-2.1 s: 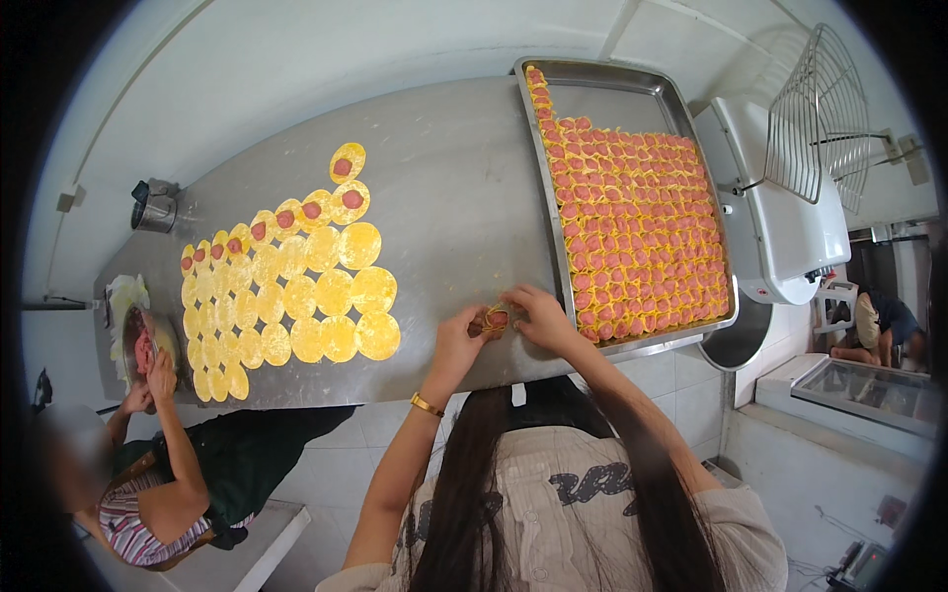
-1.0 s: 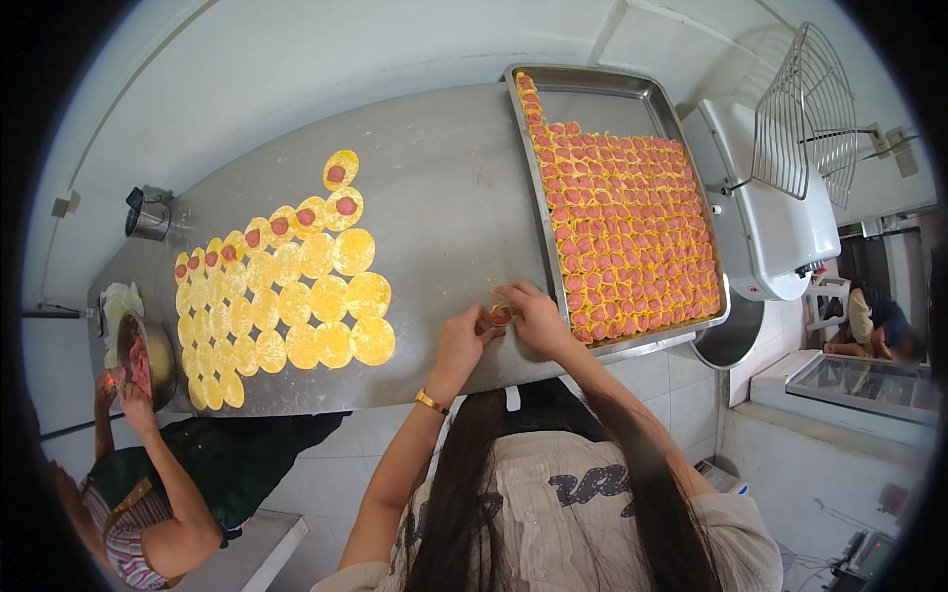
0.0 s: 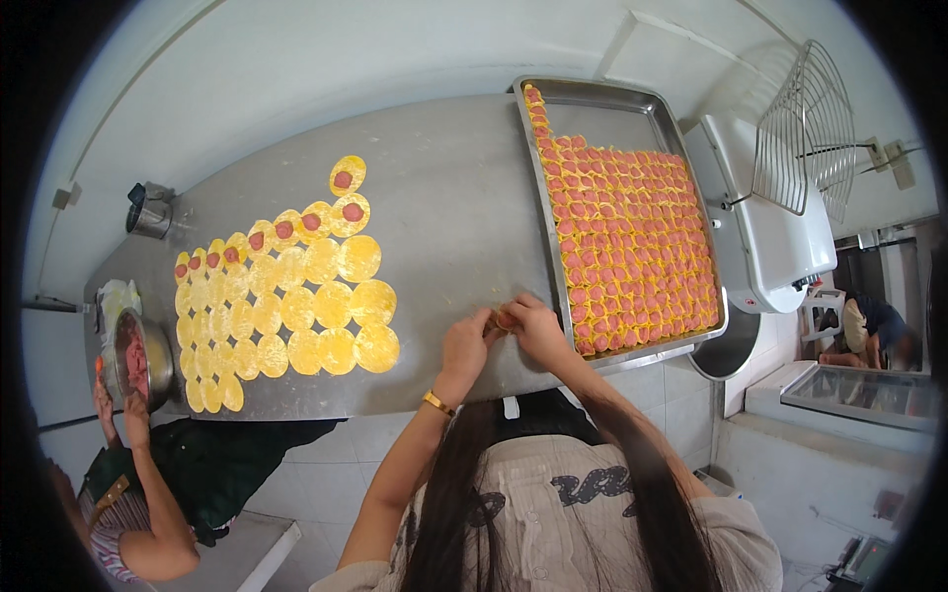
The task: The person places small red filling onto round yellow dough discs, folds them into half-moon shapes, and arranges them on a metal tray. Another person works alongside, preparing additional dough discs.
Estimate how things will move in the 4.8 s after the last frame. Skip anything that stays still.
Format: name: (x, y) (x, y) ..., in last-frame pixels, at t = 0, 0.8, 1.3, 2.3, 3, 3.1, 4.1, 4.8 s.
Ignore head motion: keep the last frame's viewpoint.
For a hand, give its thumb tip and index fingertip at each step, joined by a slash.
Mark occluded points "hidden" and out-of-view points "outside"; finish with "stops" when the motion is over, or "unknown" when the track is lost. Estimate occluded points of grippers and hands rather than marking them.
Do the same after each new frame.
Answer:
yellow dough disc with red filling: (502, 318) (625, 196) (581, 142) stops
yellow dough disc with red filling: (347, 176) (342, 183) (343, 191) (476, 285) (462, 301) (460, 296) (474, 302) (481, 292)
left hand: (500, 330)/(492, 320) (332, 200)/(324, 203) (315, 199)/(323, 195) (447, 299)/(449, 294) (439, 312)/(445, 296) (440, 310)/(446, 293) (461, 311)/(460, 300) (469, 306)/(464, 300)
right hand: (517, 328)/(501, 309) (623, 201)/(624, 181) (589, 146)/(574, 135) (594, 146)/(575, 139) (590, 145)/(575, 139) (590, 144)/(575, 136) (491, 303)/(483, 291) (496, 302)/(495, 287)

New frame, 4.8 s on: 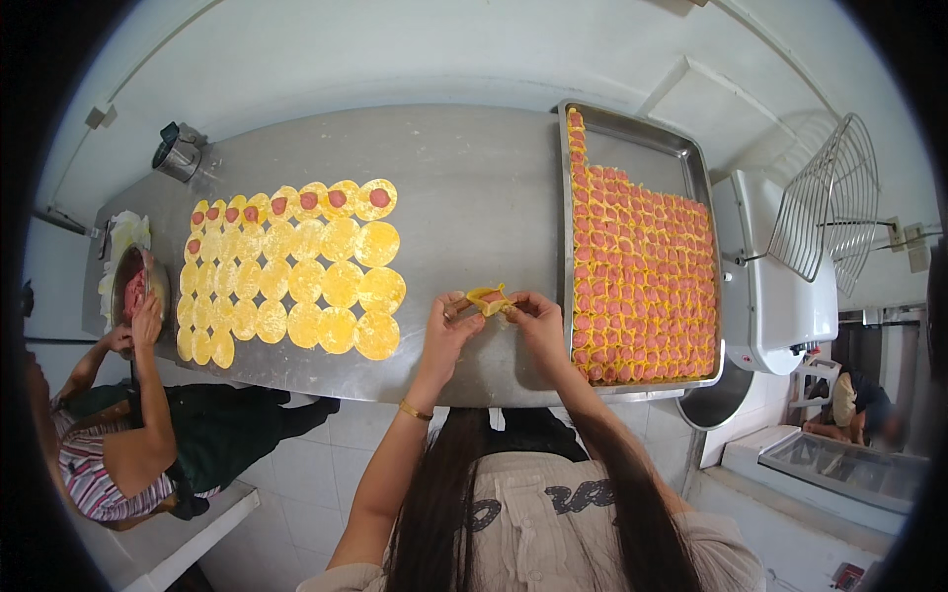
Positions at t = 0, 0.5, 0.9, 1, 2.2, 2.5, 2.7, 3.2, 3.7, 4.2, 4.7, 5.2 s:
yellow dough disc with red filling: (490, 300) (501, 328) (506, 329) (507, 330) (509, 327) (513, 328) (511, 328) (513, 324) (508, 324) (557, 290) (636, 168) (632, 179)
yellow dough disc with red filling: (376, 200) (376, 200) (376, 200) (376, 200) (376, 200) (376, 200) (376, 200) (376, 200) (376, 200) (376, 200) (366, 202) (402, 208)
left hand: (476, 312)/(472, 305) (497, 340)/(489, 332) (505, 341)/(496, 323) (510, 343)/(500, 327) (510, 342)/(500, 326) (508, 340)/(498, 325) (507, 340)/(501, 325) (511, 334)/(504, 319) (506, 328)/(504, 313) (363, 219)/(353, 226) (341, 212)/(346, 214) (360, 228)/(369, 221)
right hand: (502, 313)/(504, 299) (514, 333)/(507, 317) (519, 334)/(511, 319) (518, 333)/(510, 320) (525, 332)/(514, 319) (528, 334)/(516, 320) (526, 332)/(516, 316) (530, 331)/(524, 311) (522, 330)/(516, 309) (553, 299)/(553, 276) (634, 178)/(629, 166) (628, 188)/(617, 182)

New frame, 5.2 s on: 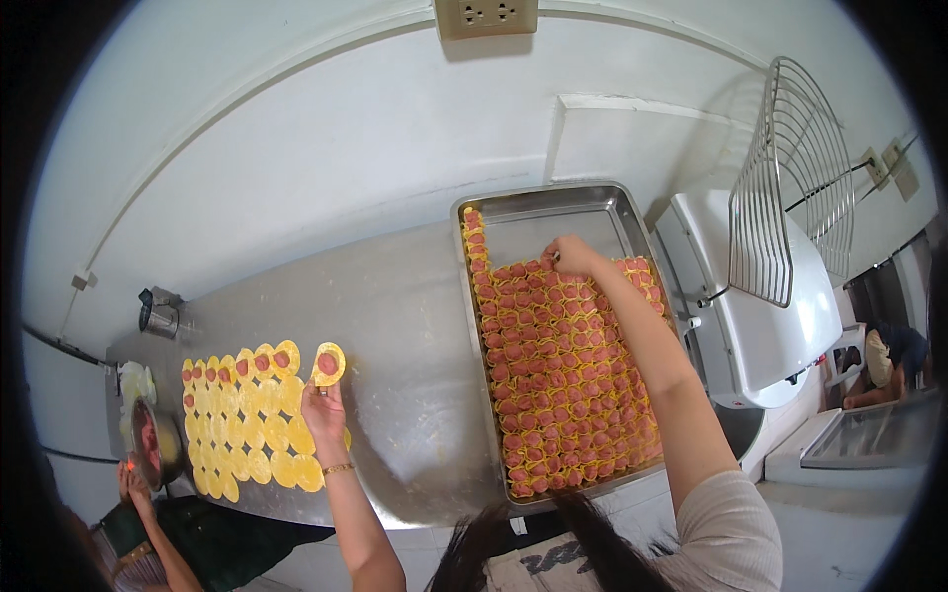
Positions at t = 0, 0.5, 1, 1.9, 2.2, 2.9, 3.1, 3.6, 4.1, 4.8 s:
yellow dough disc with red filling: (329, 364) (380, 392) (408, 422) (425, 446) (440, 445) (433, 442) (429, 443) (431, 440) (447, 453) (449, 458)
left hand: (307, 382)/(314, 374) (359, 412)/(367, 403) (385, 431)/(401, 418) (406, 437)/(418, 430) (426, 447)/(432, 435) (428, 444)/(430, 429) (424, 442)/(426, 434) (430, 448)/(421, 442) (451, 461)/(443, 454) (461, 465)/(443, 454)
right hand: (558, 265)/(545, 263) (559, 261)/(548, 264) (557, 254)/(539, 257) (448, 431)/(444, 429) (459, 436)/(455, 432) (451, 439)/(447, 425) (452, 438)/(448, 430) (452, 443)/(451, 425) (466, 455)/(456, 440) (466, 454)/(458, 444)

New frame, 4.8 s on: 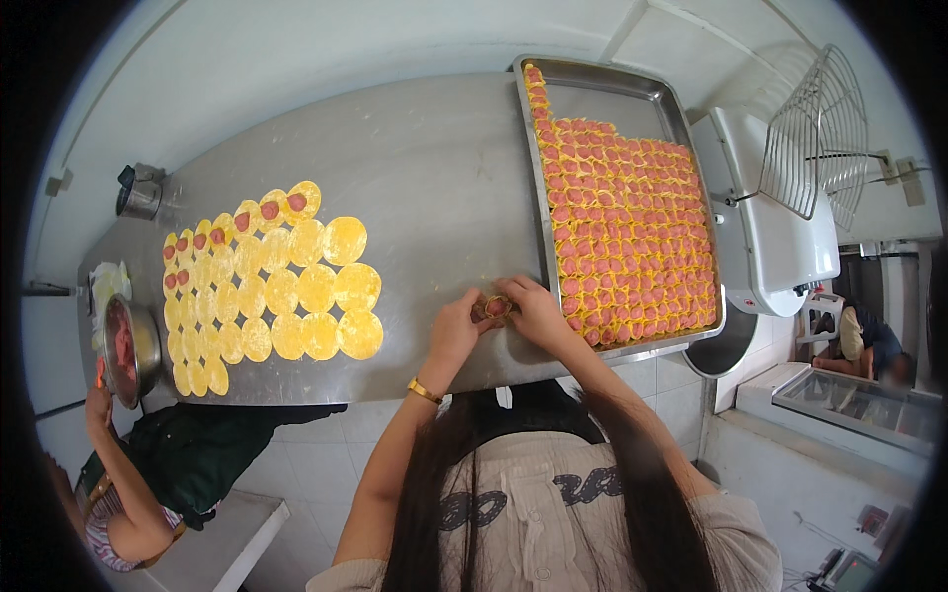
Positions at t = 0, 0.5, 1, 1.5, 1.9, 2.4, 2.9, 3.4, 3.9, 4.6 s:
yellow dough disc with red filling: (496, 306) (496, 306) (495, 299) (503, 296) (495, 292) (508, 296) (651, 133) (614, 115) (627, 114) (617, 130)
yellow dough disc with red filling: (302, 201) (302, 201) (302, 201) (302, 201) (302, 201) (302, 201) (291, 204) (321, 204) (358, 171) (378, 194)
left hand: (501, 319)/(482, 306) (497, 315)/(483, 302) (497, 312)/(488, 295) (495, 303)/(492, 285) (490, 301)/(488, 280) (295, 220)/(288, 225) (273, 210)/(277, 204) (293, 220)/(298, 215) (365, 189)/(344, 190) (354, 207)/(356, 201)
right hand: (508, 306)/(500, 295) (514, 308)/(500, 291) (512, 304)/(500, 283) (511, 302)/(506, 287) (512, 300)/(500, 280) (518, 305)/(506, 289) (636, 148)/(638, 128) (609, 127)/(605, 116) (622, 126)/(616, 113) (614, 139)/(605, 136)

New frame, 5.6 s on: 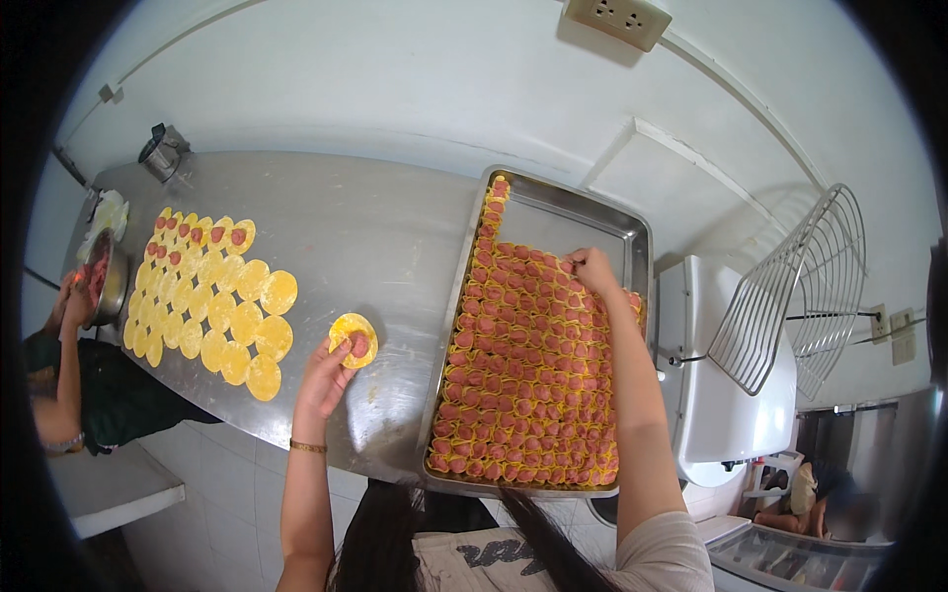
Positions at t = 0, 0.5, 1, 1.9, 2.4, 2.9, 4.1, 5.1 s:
yellow dough disc with red filling: (353, 340) (363, 357) (355, 375) (360, 384) (356, 374) (362, 382) (372, 405) (383, 398)
left hand: (344, 342)/(352, 329) (345, 346)/(366, 338) (340, 355)/(361, 357) (358, 384)/(367, 371) (357, 378)/(357, 371) (365, 387)/(362, 382) (386, 417)/(376, 398) (385, 403)/(383, 386)
right hand: (574, 266)/(563, 258) (570, 249)/(573, 237) (389, 362)/(384, 364) (380, 386)/(380, 376) (378, 383)/(381, 369) (381, 393)/(389, 369) (396, 409)/(389, 395) (406, 409)/(400, 385)

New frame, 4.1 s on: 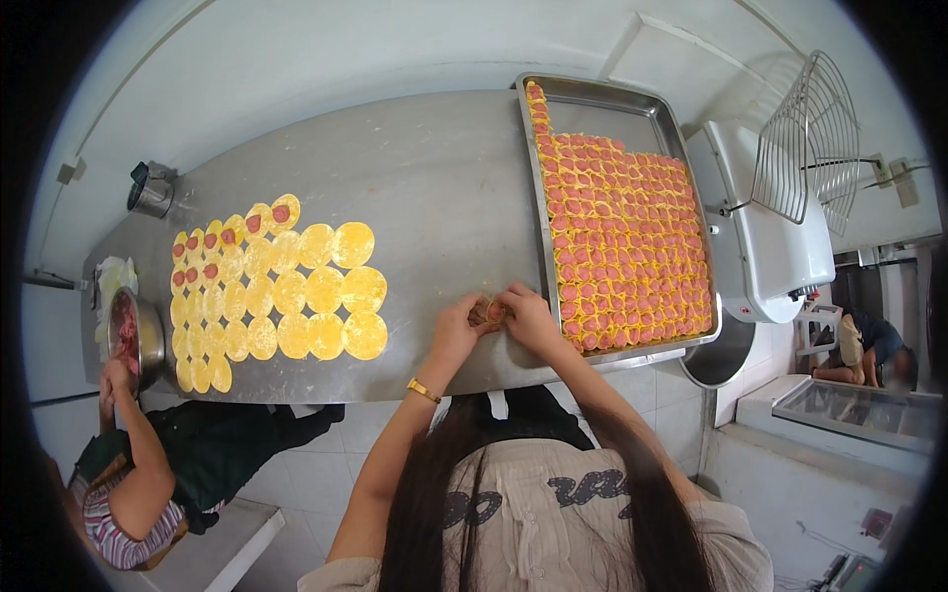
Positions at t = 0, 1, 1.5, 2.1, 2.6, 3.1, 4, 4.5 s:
yellow dough disc with red filling: (490, 311) (498, 301) (494, 286) stops
left hand: (501, 322)/(484, 308) (494, 310)/(488, 294) (491, 295)/(486, 278) (493, 295)/(484, 278) (495, 301)/(486, 284) (495, 295)/(487, 279) (490, 290)/(480, 277) (294, 230)/(287, 232)
right hand: (508, 311)/(497, 300) (516, 309)/(504, 287) (511, 286)/(499, 270) (512, 287)/(500, 268) (516, 291)/(500, 269) (513, 290)/(501, 265) (509, 292)/(496, 268) (509, 291)/(495, 272)

